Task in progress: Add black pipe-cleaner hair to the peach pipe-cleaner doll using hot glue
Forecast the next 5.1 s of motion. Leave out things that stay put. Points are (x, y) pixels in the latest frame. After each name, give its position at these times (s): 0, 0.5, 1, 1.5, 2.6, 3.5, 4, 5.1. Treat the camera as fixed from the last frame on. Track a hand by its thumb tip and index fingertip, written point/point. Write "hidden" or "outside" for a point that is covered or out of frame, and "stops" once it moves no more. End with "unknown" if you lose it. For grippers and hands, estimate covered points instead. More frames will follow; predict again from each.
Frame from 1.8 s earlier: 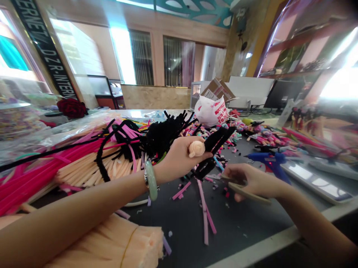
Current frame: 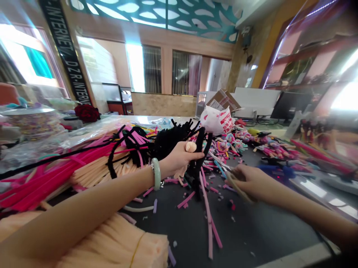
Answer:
peach pipe-cleaner doll: (189, 152) (197, 161) (194, 160) (202, 170) (209, 186) (216, 202) (217, 197) (214, 195)
small bunch of black pipe cleaners: (199, 160) (200, 175) (206, 182) (241, 197) stops
beige-handled scissors: (230, 176) (229, 186) (235, 190) (255, 188) stops
blue hot glue gun: (280, 172) (280, 172) (280, 172) (280, 172) (280, 174) (312, 168) (321, 172) (293, 189)
left hand: (207, 155)/(193, 155) (206, 174)/(194, 167) (204, 172)/(194, 168) (213, 180)/(203, 178) (229, 182)/(221, 169) (234, 196)/(230, 189) (226, 177)/(227, 187) (227, 204)/(227, 196)
right hand: (227, 180)/(236, 182) (228, 184)/(235, 184) (230, 186)/(235, 186) (223, 175)/(222, 167) (274, 183)/(283, 190) (287, 178)/(281, 178) (288, 179)/(286, 178) (269, 196)/(263, 193)

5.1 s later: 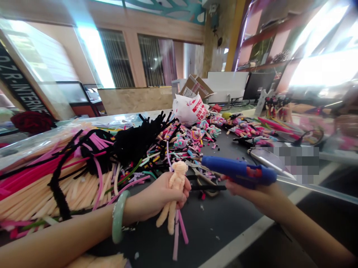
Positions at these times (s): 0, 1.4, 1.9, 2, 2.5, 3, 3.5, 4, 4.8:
peach pipe-cleaner doll: (175, 194) (177, 206) (177, 206) stops
blue hot glue gun: (242, 172) (228, 176) (227, 176) (226, 176) (227, 176) (230, 173) (226, 173) stops
left hand: (188, 199)/(189, 190) (196, 205)/(193, 201) (196, 204)/(193, 203) (195, 205)/(194, 204) stops
right hand: (225, 182)/(222, 179) (218, 189)/(218, 191) (218, 190)/(223, 195) (218, 190)/(224, 195) (218, 192)/(222, 196) (223, 190)/(231, 193) (219, 187)/(226, 191) (218, 188)/(219, 187) (219, 189)/(220, 187)

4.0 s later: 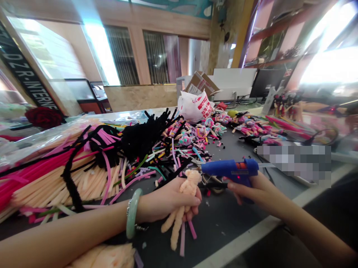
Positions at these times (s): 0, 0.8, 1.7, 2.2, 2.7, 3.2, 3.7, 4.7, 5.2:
blue hot glue gun: (233, 170) (233, 170) (234, 172) (237, 174) (243, 174) (248, 168) (246, 168) (232, 190) (243, 178)
left hand: (202, 202)/(200, 201) (201, 202)/(199, 199) (199, 202)/(199, 200) (201, 203)/(200, 200) (201, 213)/(202, 196) (202, 203)/(200, 192) (200, 198)/(198, 194) (201, 192)/(195, 194) (199, 193)/(195, 200)
right hand: (225, 184)/(225, 184) (226, 185)/(226, 184) (227, 187)/(229, 186) (230, 192)/(231, 189) (236, 192)/(230, 181) (238, 184)/(242, 184) (235, 185)/(238, 185) (238, 188)/(230, 184) (235, 186)/(233, 181)

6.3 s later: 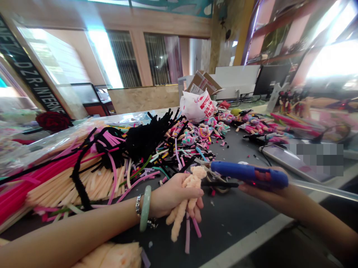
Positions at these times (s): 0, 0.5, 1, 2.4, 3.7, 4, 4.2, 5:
blue hot glue gun: (250, 175) (252, 175) (247, 176) (247, 177) (245, 178) (244, 179) (243, 178) (247, 173)

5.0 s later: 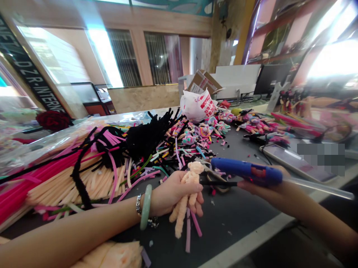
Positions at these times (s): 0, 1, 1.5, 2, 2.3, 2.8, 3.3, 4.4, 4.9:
peach pipe-cleaner doll: (187, 195) (190, 195) (189, 196) (186, 189) (187, 188) (185, 185) (185, 185) stops
blue hot glue gun: (248, 172) (246, 177) (244, 180) (244, 172) (247, 172) (248, 173) (245, 174) (242, 179) (240, 180)
left hand: (204, 187)/(200, 195) (205, 192)/(202, 197) (205, 192)/(201, 198) (199, 182)/(195, 194) (193, 185)/(196, 190) (192, 180)/(195, 184) (194, 179)/(197, 184) (200, 175)/(199, 186) (199, 175)/(198, 188)
right hand: (238, 183)/(246, 184) (234, 189)/(230, 176) (234, 191)/(232, 182) (235, 181)/(235, 171) (236, 180)/(234, 170) (236, 181)/(234, 170) (236, 182)/(234, 172) (236, 186)/(231, 175) (236, 186)/(230, 177)

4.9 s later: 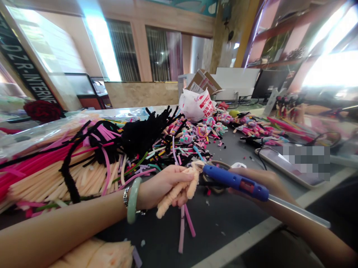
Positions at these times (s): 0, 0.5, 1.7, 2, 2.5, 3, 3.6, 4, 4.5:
blue hot glue gun: (235, 182) (235, 188) (236, 189) (236, 188) (238, 189) (238, 197) (237, 198) (235, 199) (236, 195)
left hand: (196, 175)/(194, 188) (197, 177)/(195, 188) (197, 178)/(192, 191) (197, 178)/(193, 191) (198, 178)/(193, 190) (197, 178)/(194, 188) (195, 178)/(192, 187) (197, 181)/(192, 190) (198, 183)/(190, 190)
right hand: (232, 187)/(226, 178) (238, 183)/(228, 174) (246, 173)/(236, 169) (246, 173)/(236, 169) (248, 172)/(235, 169) (244, 178)/(233, 175) (244, 180)/(231, 176) (242, 180)/(231, 177) (242, 178)/(231, 173)

